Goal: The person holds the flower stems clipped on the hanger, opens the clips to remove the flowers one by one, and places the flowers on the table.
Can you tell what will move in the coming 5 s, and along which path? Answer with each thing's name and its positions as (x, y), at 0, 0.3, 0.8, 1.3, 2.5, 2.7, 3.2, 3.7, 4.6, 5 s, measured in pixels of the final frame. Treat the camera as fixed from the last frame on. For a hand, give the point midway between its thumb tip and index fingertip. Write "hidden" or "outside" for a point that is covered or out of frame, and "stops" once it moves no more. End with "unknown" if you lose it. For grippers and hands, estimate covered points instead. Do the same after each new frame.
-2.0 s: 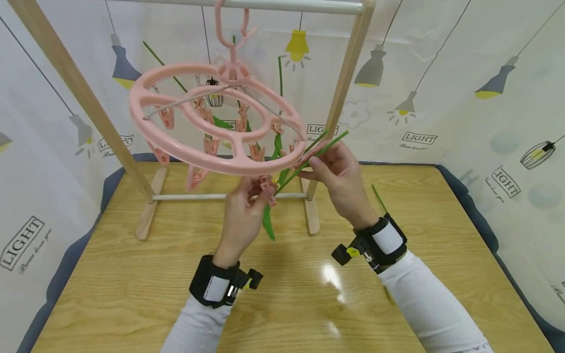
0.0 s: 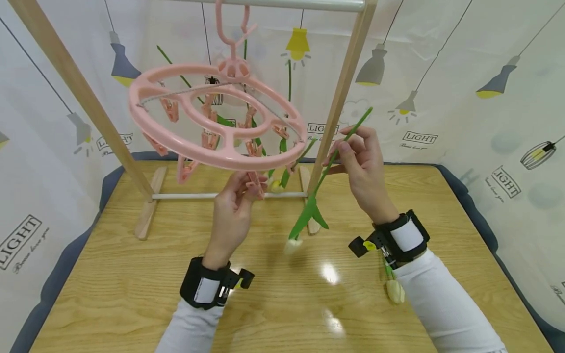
white tulip: hidden (328, 194) (353, 184) (383, 175) (456, 184) (457, 189) (449, 207) (433, 217) (417, 228) (409, 231)
right hand: (339, 139) (353, 132) (380, 120) (405, 112) (460, 124) (458, 136) (434, 158) (417, 174) (399, 195) (389, 201)

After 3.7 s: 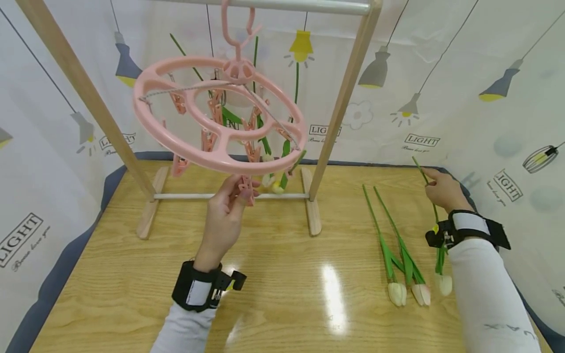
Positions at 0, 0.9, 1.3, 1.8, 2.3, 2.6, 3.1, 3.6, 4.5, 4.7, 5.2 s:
white tulip: (437, 220) (420, 230) (412, 234) hidden hidden hidden (427, 247) stops
yellow tulip: (288, 173) (288, 173) (288, 173) (288, 173) (288, 173) (288, 173) (288, 173) (288, 173) (286, 190) (286, 190) (291, 187)
left hand: (255, 181) (255, 181) (255, 181) (255, 181) (256, 182) (257, 182) (261, 182) (264, 182) (266, 187) (269, 183) (281, 187)
right hand: (419, 176) (401, 197) (391, 203) (387, 205) (387, 207) (389, 201) (364, 191) (310, 174) (289, 185) (289, 186) (280, 194)

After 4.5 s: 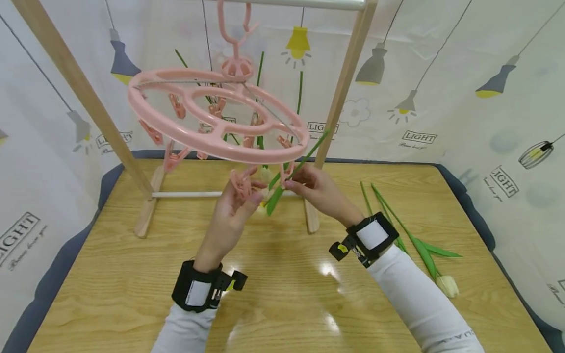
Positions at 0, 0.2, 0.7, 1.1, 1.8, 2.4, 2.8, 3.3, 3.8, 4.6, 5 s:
yellow tulip: (282, 186) (282, 187) (285, 184) (295, 184) (292, 176) (294, 180) (292, 180) (284, 185) (284, 186) (282, 189) (278, 199)
left hand: (263, 184) (266, 180) (278, 185) (276, 190) (269, 180) (272, 181) (272, 185) (268, 189) stops
right hand: (287, 183) (287, 184) (278, 192) (276, 200) (313, 164) (314, 158) (313, 159) (306, 162) (300, 166) stops

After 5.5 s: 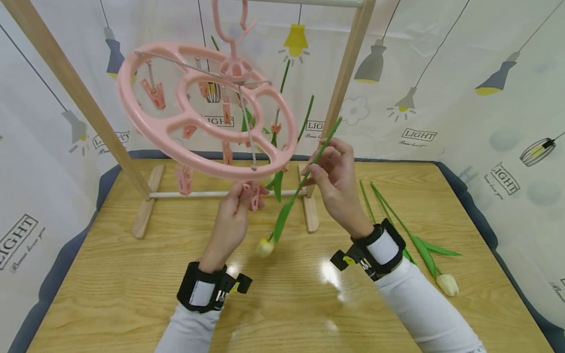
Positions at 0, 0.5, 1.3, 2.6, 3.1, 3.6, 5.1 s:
yellow tulip: (292, 200) (334, 189) (392, 179) (461, 195) (463, 210) (426, 175) (401, 221)
left hand: (260, 185) (250, 186) (242, 184) stops
right hand: (316, 154) (357, 141) (411, 121) (445, 141) (437, 159) (422, 176) (388, 190)

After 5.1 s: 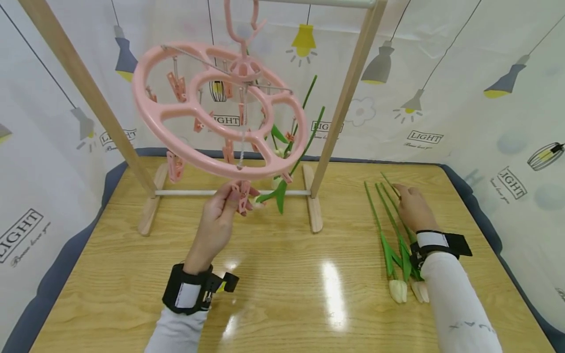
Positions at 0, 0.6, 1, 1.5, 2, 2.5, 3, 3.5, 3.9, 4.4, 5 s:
yellow tulip: (407, 224) (406, 236) hidden hidden hidden (420, 239) stops
pink tulip: (282, 186) (282, 186) (282, 186) (282, 186) (282, 186) (282, 186) (286, 188) (284, 200) (284, 201) (277, 208) (274, 205)
left hand: (249, 184) (250, 185) (251, 184) (251, 185) (254, 185) (254, 186) (254, 186) (257, 186) (272, 190) (279, 185) (269, 182)
right hand: (393, 192) (383, 202) (383, 202) (385, 201) (362, 198) (313, 189) (288, 173) (288, 189) (284, 194) (280, 199) (290, 190)

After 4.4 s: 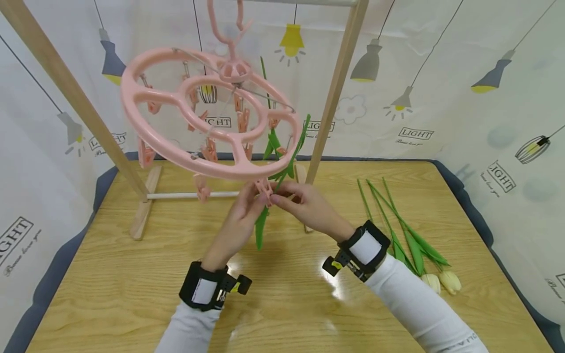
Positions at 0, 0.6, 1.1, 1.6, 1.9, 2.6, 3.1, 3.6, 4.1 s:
pink tulip: (266, 208) (263, 205) (277, 195) (269, 201) (266, 206) (267, 198) (267, 200) (269, 207) (292, 202)
left hand: (270, 185) (260, 183) (268, 182) (267, 186) (266, 187) (260, 189) (260, 186) (259, 190) (253, 188)
right hand: (272, 199) (281, 190) (295, 176) (301, 166) (298, 165) (287, 173) (287, 173) (291, 169) (307, 161)

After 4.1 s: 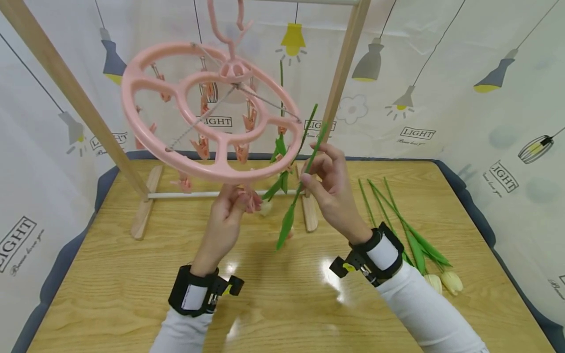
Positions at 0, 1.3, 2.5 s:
pink tulip: (294, 203) (354, 186) (382, 181)
left hand: (255, 188) (244, 191) (242, 192)
right hand: (308, 161) (367, 135) (392, 130)

